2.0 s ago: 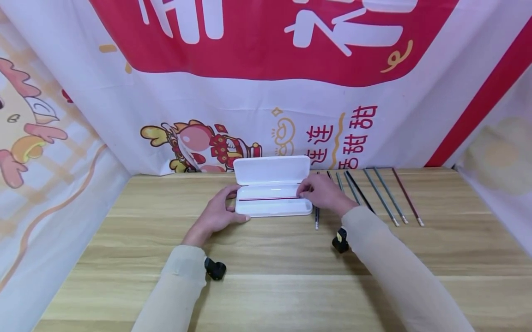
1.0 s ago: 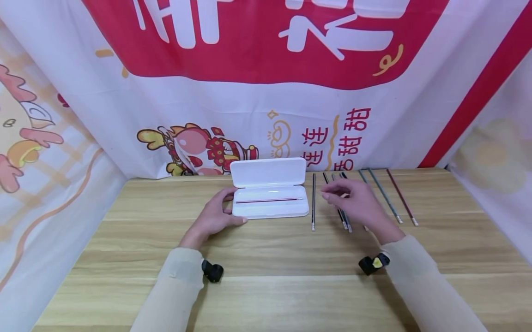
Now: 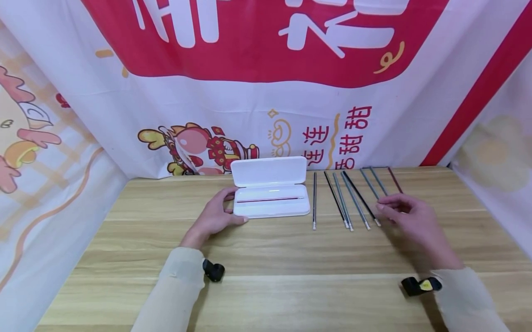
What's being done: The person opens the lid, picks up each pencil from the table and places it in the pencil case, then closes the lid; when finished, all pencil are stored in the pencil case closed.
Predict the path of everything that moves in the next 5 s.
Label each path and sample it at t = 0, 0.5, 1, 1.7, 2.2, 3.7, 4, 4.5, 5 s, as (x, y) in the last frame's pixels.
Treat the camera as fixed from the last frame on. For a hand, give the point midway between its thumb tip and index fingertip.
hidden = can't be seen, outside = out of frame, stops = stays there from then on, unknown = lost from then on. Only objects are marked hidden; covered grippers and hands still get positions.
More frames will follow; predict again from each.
red pencil: (400, 191) (400, 191) (403, 194) (403, 195) (403, 194) (403, 195) (403, 195) (406, 191) (408, 173)
right hand: (373, 203) (403, 208) (411, 214) (410, 216) (411, 217) (412, 221) (412, 220) (415, 215) (417, 203)

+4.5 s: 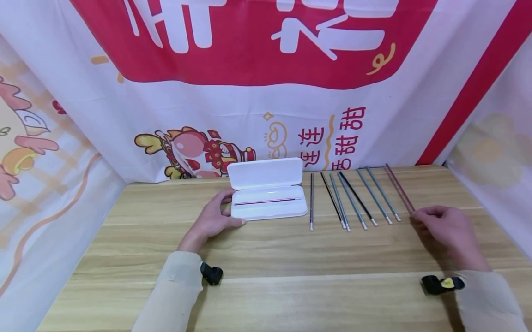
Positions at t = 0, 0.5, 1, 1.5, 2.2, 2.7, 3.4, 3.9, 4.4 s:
red pencil: (401, 190) (402, 173) (384, 174) (352, 184) (302, 185) (278, 186) (267, 197) stops
right hand: (411, 214) (413, 202) (404, 200) (376, 193) (328, 184) (305, 181) (291, 190) stops

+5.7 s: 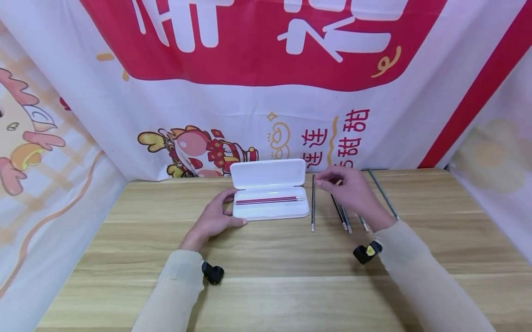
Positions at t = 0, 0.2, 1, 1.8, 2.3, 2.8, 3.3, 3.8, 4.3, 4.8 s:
right hand: (312, 181) (322, 182) (359, 201) (393, 208) (393, 213) stops

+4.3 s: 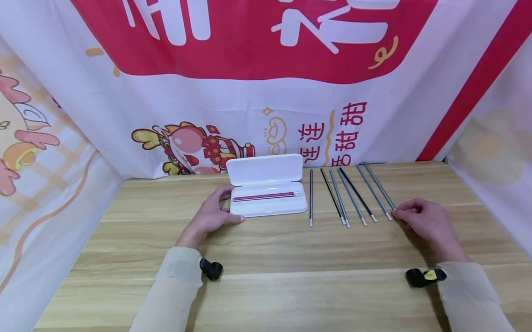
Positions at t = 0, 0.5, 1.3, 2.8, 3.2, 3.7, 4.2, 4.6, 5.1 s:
teal pencil: (382, 190) (381, 189) (383, 182) (405, 149) (382, 155) (348, 171) (317, 181) (293, 186) (279, 188)
right hand: (391, 211) (392, 210) (394, 205) (415, 184) (398, 186) (370, 194) (347, 193) (325, 187) (308, 182)

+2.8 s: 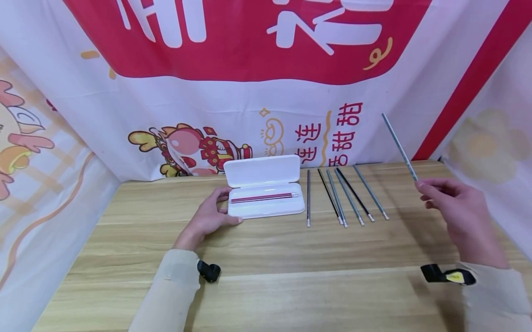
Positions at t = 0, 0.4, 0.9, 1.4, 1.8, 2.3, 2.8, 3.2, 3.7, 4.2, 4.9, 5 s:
teal pencil: (400, 148) (378, 155) (344, 171) (314, 182) (291, 187) (276, 188) (270, 193) (264, 193) stops
right hand: (410, 183) (394, 186) (366, 194) (344, 193) (322, 187) (306, 182) (297, 184) (292, 185) stops

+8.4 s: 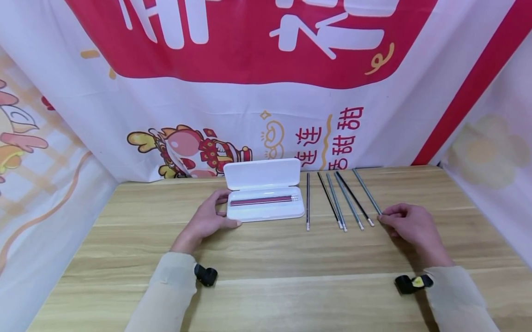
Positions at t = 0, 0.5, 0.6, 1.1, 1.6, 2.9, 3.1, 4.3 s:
teal pencil: (369, 195) (369, 195) (370, 195) (370, 192) (371, 186) (340, 180) (319, 177) (265, 194)
right hand: (377, 216) (378, 216) (379, 216) (380, 214) (384, 208) (358, 198) (345, 194) (292, 188)

